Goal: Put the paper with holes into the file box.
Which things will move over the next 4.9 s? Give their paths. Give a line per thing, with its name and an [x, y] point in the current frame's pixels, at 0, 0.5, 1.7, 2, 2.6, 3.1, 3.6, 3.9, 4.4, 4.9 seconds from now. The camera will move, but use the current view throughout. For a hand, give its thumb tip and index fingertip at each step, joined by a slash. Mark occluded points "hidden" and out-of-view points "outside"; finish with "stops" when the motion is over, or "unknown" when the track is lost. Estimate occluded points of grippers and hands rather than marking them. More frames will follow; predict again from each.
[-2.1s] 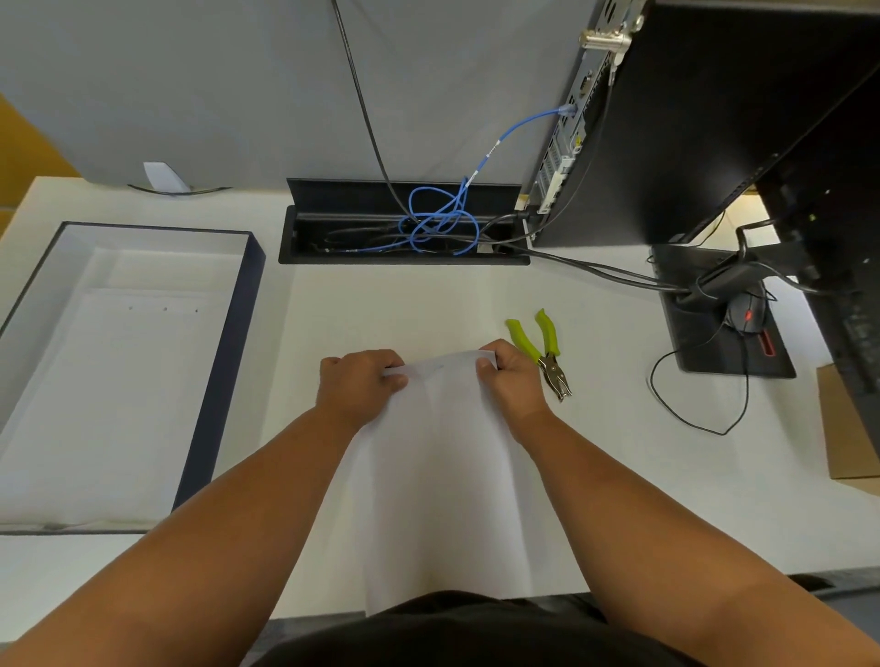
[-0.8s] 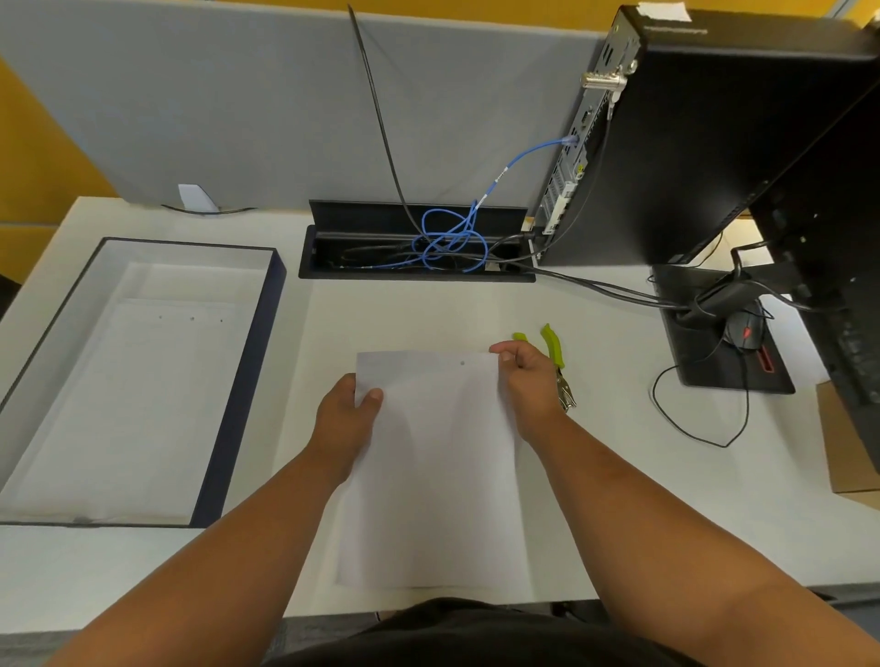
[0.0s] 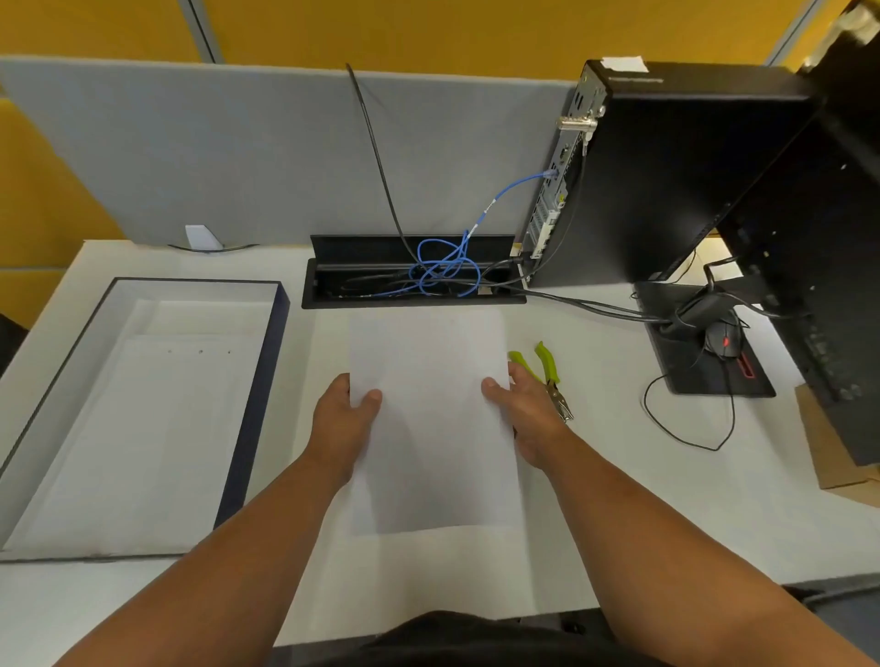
stack of white hole-punched paper: [430, 417] [432, 325] [446, 333] [447, 332] [451, 378] [439, 393] [353, 401] [252, 399] [149, 430] [154, 437]
left hand: [375, 385]/[369, 376] [367, 317]/[360, 296] [383, 337]/[380, 319] [381, 334]/[379, 316] [381, 367]/[381, 348] [364, 391]/[349, 368] [276, 424]/[285, 381] [166, 433]/[188, 399] [83, 460]/[96, 415] [81, 472]/[100, 422]
right hand: [479, 381]/[483, 365] [486, 322]/[484, 300] [496, 328]/[495, 312] [497, 328]/[493, 310] [499, 347]/[492, 332] [490, 360]/[490, 351] [428, 363]/[431, 326] [347, 365]/[321, 354] [227, 398]/[222, 374] [231, 417]/[236, 404]

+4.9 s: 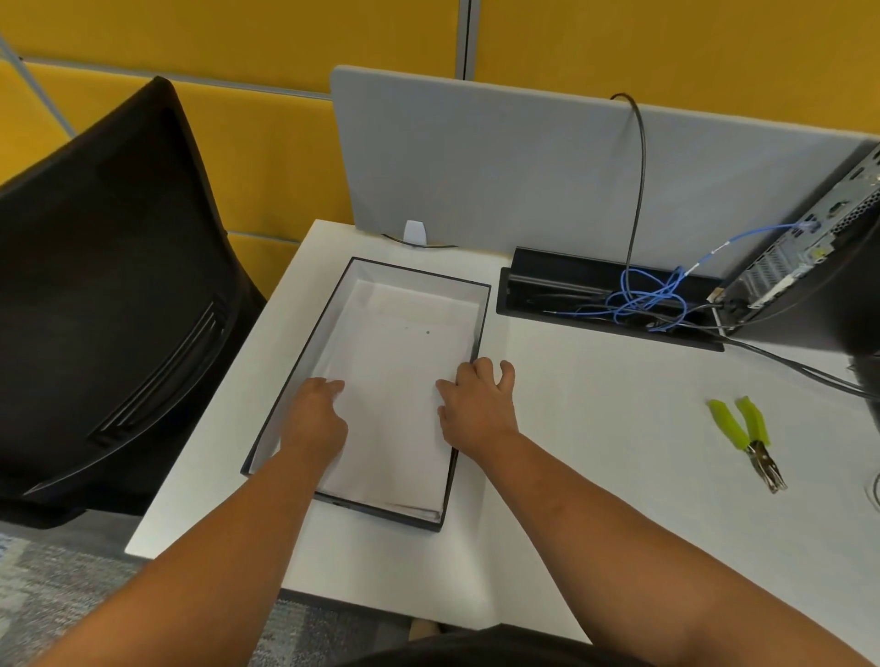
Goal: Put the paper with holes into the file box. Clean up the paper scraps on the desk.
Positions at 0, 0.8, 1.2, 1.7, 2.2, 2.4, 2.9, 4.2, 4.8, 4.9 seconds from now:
tiny white paper scraps: hidden hidden hidden hidden hidden hidden hidden [643, 448] [666, 447] [654, 467]
left hand: [322, 421]/[335, 381] [333, 414]/[340, 371] [378, 392]/[381, 355] [478, 378]/[480, 350] [556, 411]/[554, 385] [581, 428]/[558, 396] [562, 409]/[535, 377] [556, 363]/[527, 337] [650, 457]/[650, 424] [626, 440]/[618, 407]
right hand: [450, 404]/[449, 392] [443, 396]/[447, 378] [477, 389]/[475, 366] [581, 404]/[578, 384] [678, 437]/[671, 419] [701, 453]/[694, 442] [682, 430]/[686, 399] [681, 425]/[676, 396] stops

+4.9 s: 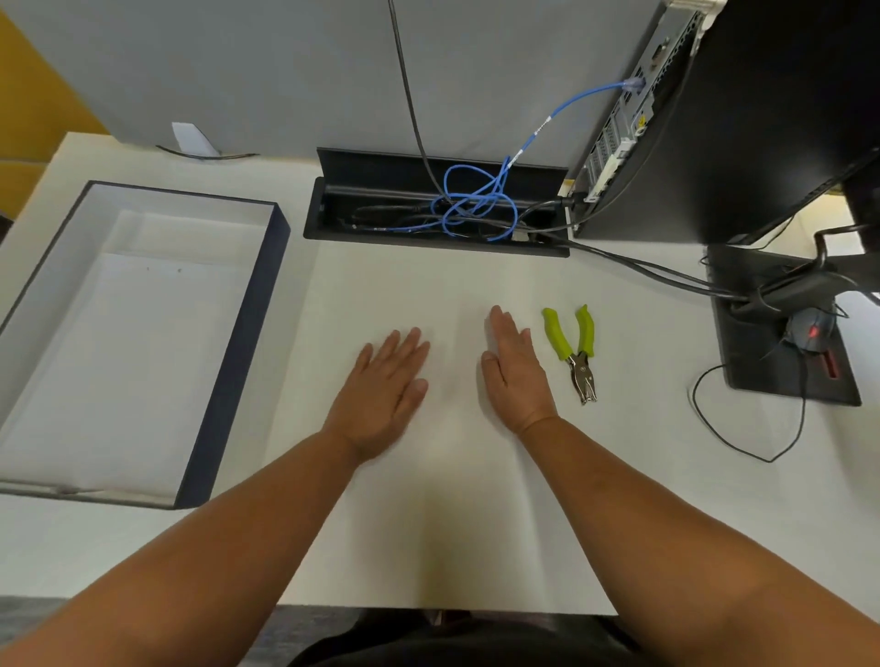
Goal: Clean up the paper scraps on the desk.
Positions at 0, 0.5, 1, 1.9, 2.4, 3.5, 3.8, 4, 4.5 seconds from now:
left hand: [421, 379]/[425, 339] [366, 392]/[346, 355] [368, 409]/[348, 369] [377, 446]/[364, 400] [382, 513]/[370, 458] [395, 564]/[380, 506] [396, 600]/[397, 569] [398, 603]/[394, 605] [380, 608]/[451, 591]
right hand: [492, 351]/[498, 312] [436, 432]/[419, 391] [516, 384]/[512, 352] [444, 508]/[429, 462] [529, 515]/[539, 460] [474, 595]/[442, 553] [510, 554]/[491, 514] [477, 583]/[453, 533] [477, 592]/[442, 552]

